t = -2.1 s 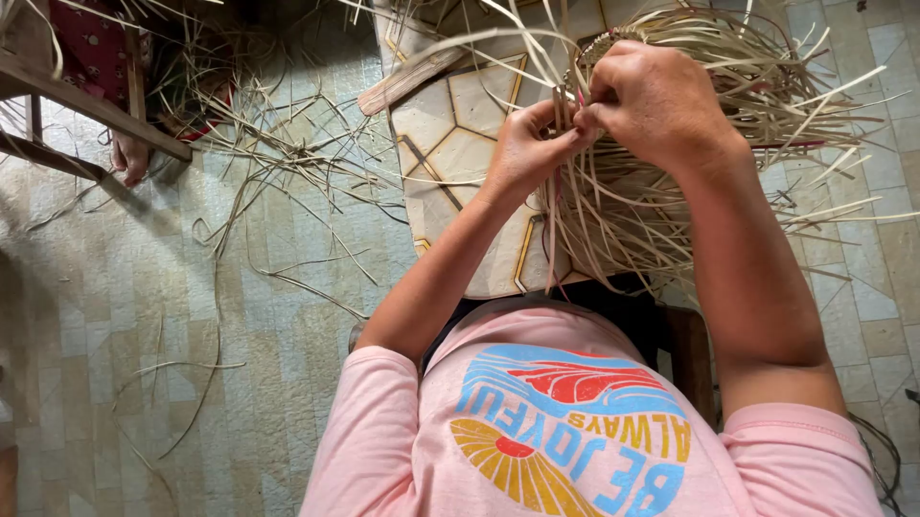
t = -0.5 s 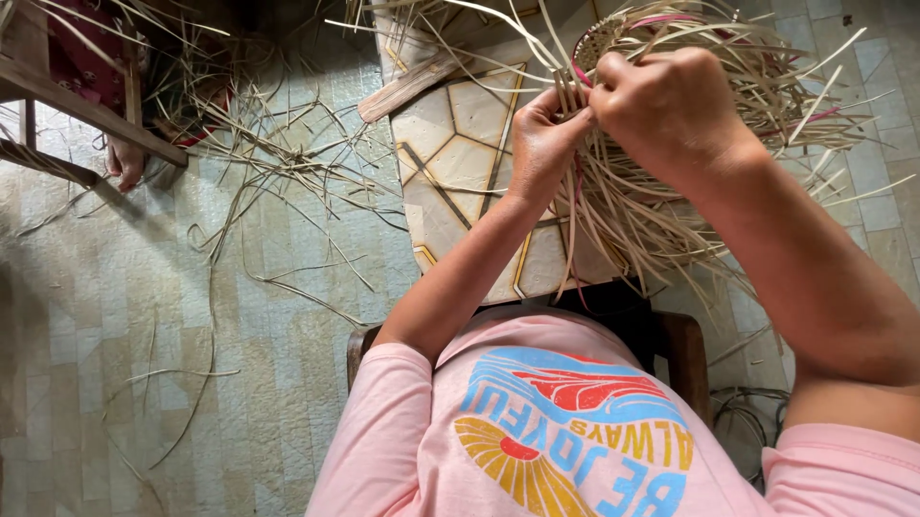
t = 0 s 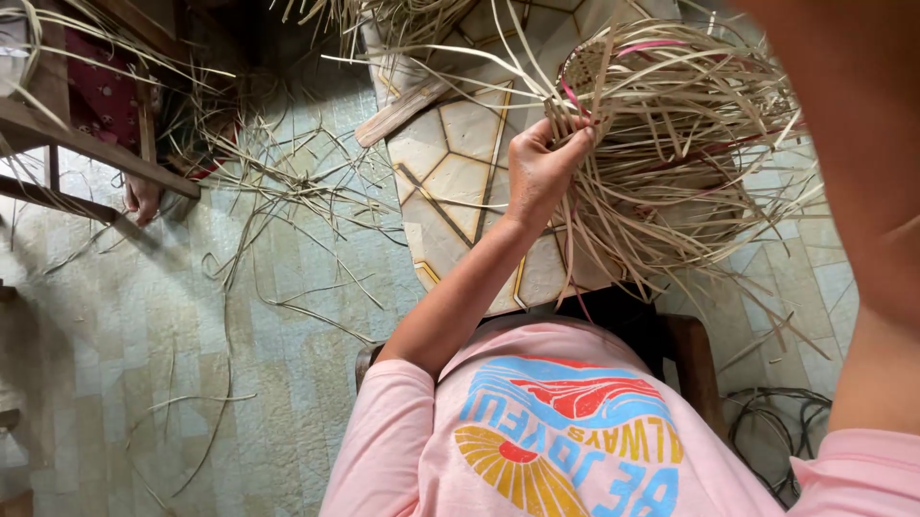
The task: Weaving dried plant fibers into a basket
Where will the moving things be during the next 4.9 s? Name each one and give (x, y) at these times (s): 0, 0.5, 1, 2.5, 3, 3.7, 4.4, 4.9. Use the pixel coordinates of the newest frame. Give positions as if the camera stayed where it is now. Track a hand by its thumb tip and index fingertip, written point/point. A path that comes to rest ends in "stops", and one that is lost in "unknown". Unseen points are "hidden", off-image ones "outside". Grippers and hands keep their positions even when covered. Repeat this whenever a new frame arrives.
partly woven straw basket: (640, 115) (627, 128) (619, 121) (628, 133) (624, 134) (641, 138) (629, 150) (625, 142)
left hand: (590, 130)/(586, 120) (564, 130)/(563, 134) (552, 148)/(555, 152) (566, 189)/(567, 183) (575, 204)/(585, 192) (591, 209)/(597, 208) (592, 221)/(594, 219) (596, 215)/(597, 207)

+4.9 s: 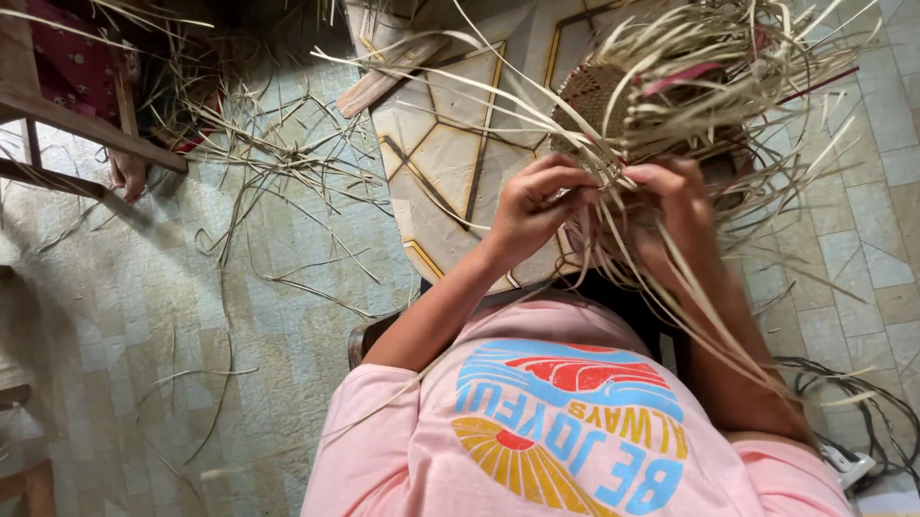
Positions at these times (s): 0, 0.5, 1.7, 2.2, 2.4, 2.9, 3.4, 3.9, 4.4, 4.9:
partly woven straw basket: (632, 112) (610, 93) (611, 114) (606, 115) (609, 108) (613, 105) (611, 110) (612, 105) (610, 102) (608, 100)
left hand: (598, 193)/(600, 185) (566, 156)/(568, 148) (568, 188)/(574, 177) (560, 192)/(568, 187) (567, 186)/(574, 176) (574, 187)/(582, 176) (568, 191)/(583, 172) (566, 189)/(583, 168) (566, 179)/(572, 158) (559, 178)/(571, 173)
right hand: (616, 201)/(631, 171) (574, 175)/(570, 169) (588, 209)/(577, 209) (578, 210)/(570, 205) (579, 192)/(574, 187) (583, 170)/(589, 167) (593, 194)/(591, 193) (582, 179)/(579, 181) (581, 158)/(583, 161) (575, 168)/(569, 158)

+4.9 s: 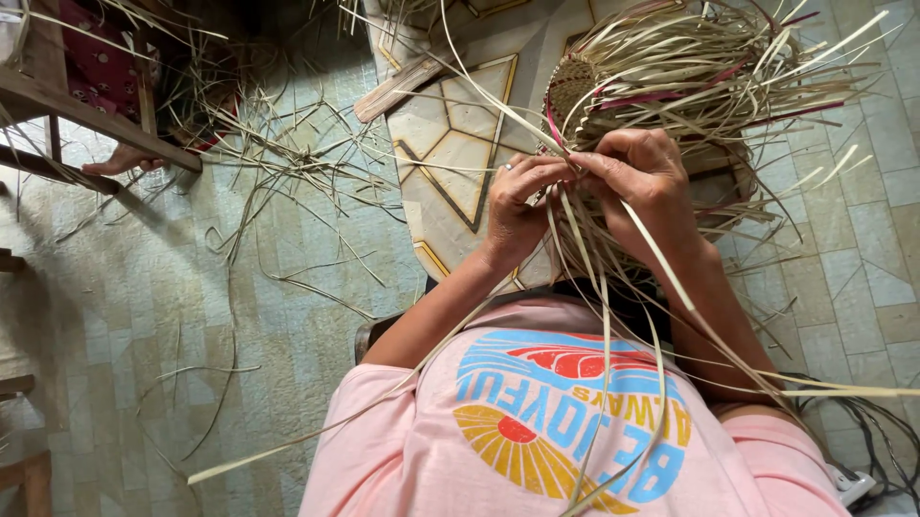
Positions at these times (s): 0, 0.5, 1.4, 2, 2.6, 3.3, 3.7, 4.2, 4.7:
left hand: (566, 181)/(578, 176) (570, 182)/(572, 178) (572, 184)/(576, 175) (569, 178)/(574, 162) (572, 185)/(583, 164) (590, 195)/(589, 171) (569, 171)/(576, 157) (577, 157)/(584, 151) (481, 41)/(485, 46)
right hand: (582, 172)/(577, 161) (575, 175)/(578, 173) (591, 235)/(595, 225) (608, 154)/(613, 152) (584, 172)/(584, 173) (612, 152)/(616, 156) (604, 200)/(608, 201) (596, 198)/(580, 179) (595, 239)/(554, 223)

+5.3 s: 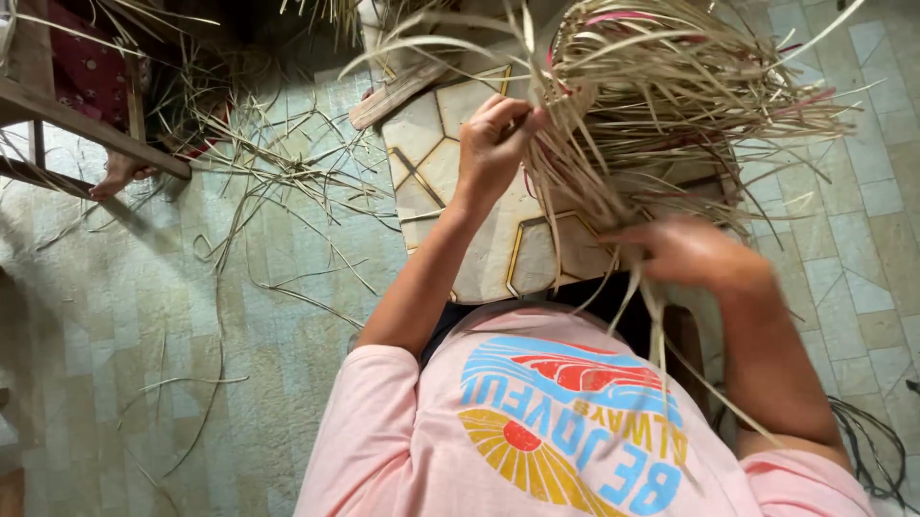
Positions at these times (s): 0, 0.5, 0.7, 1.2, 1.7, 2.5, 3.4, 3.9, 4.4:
partly woven straw basket: (618, 93) (627, 94) (621, 94) (617, 107) (611, 108) (634, 104) (625, 105) (626, 89) (633, 92)
left hand: (545, 116)/(540, 123) (577, 150)/(572, 147) (583, 163)/(579, 158) (537, 141)/(543, 146) (554, 183)/(555, 160) (603, 165)/(601, 159) (576, 146)/(576, 146) (552, 131)/(554, 130) (616, 134)/(599, 119)
right hand: (657, 264)/(605, 238) (685, 169)/(646, 132) (604, 156)/(588, 73) (640, 147)/(597, 72) (645, 148)/(596, 84) (596, 152)/(593, 139) (575, 206)/(568, 205) (735, 214)/(738, 220) (581, 196)/(606, 160)

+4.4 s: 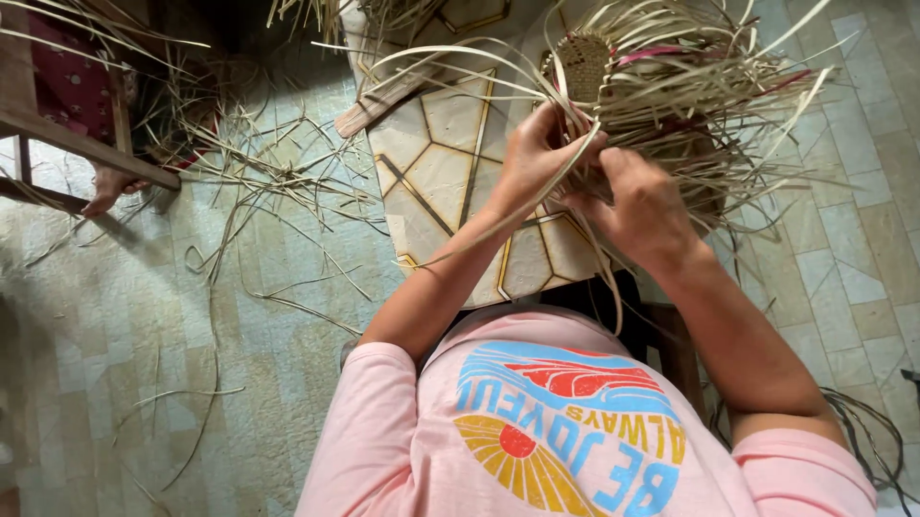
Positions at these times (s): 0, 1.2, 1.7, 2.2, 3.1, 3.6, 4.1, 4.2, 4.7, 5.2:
partly woven straw basket: (618, 93) (614, 98) (625, 104) (611, 98) (590, 104) (598, 103) (602, 100) (598, 105) (595, 106) (611, 108)
left hand: (603, 136)/(585, 121) (582, 129)/(572, 118) (597, 120)/(582, 117) (583, 218)/(549, 232) (388, 76)/(393, 82) (519, 117)/(535, 110) (557, 111)/(560, 115) (491, 99)/(499, 99) (507, 138)/(504, 120) (581, 135)/(567, 144)
right hand: (571, 198)/(594, 161) (571, 128)/(586, 133) (455, 283)/(453, 285) (595, 130)/(586, 114) (607, 130)/(591, 124) (594, 136)/(584, 127) (606, 128)/(606, 121) (610, 127)/(608, 121) (581, 132)/(576, 128) (594, 146)/(602, 171)

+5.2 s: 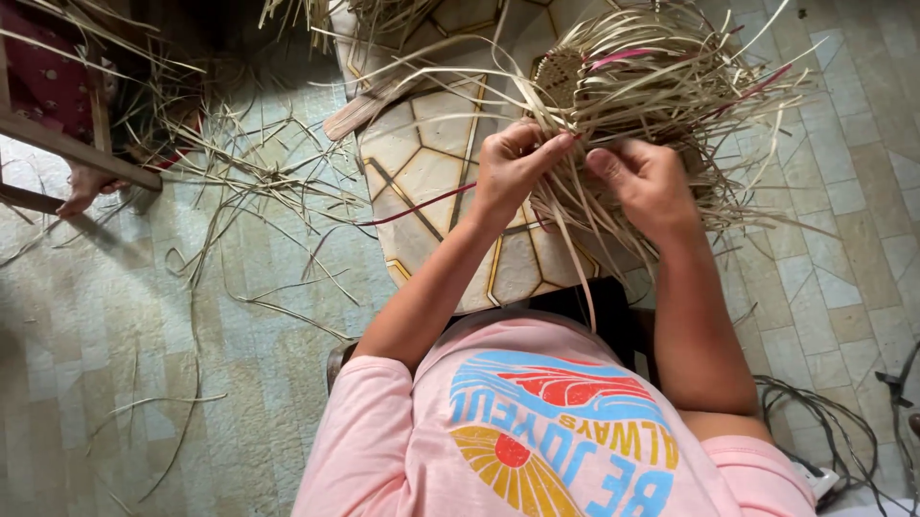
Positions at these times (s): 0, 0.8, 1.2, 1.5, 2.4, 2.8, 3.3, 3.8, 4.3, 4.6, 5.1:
partly woven straw basket: (601, 112) (607, 119) (601, 117) (606, 119) (621, 121) (619, 126) (610, 123) (608, 126) (614, 120) (609, 120) (603, 122)
left hand: (571, 139)/(557, 148) (576, 156)/(566, 166) (567, 176)/(567, 172) (574, 189)/(576, 178) (597, 193)/(602, 183) (600, 193)/(596, 192) (592, 186)/(590, 186) (565, 176)/(571, 183) (580, 174)/(572, 178) (575, 177)/(556, 185) (570, 182)/(569, 179)
right hand: (584, 150)/(592, 175) (587, 164)/(595, 172) (573, 179)/(589, 193) (591, 181)/(598, 188) (630, 182)/(639, 172) (602, 185)/(598, 180) (600, 215)/(594, 210) (596, 210)/(592, 206) (612, 172)/(608, 164) (582, 136)/(577, 140) (578, 149)/(566, 142)

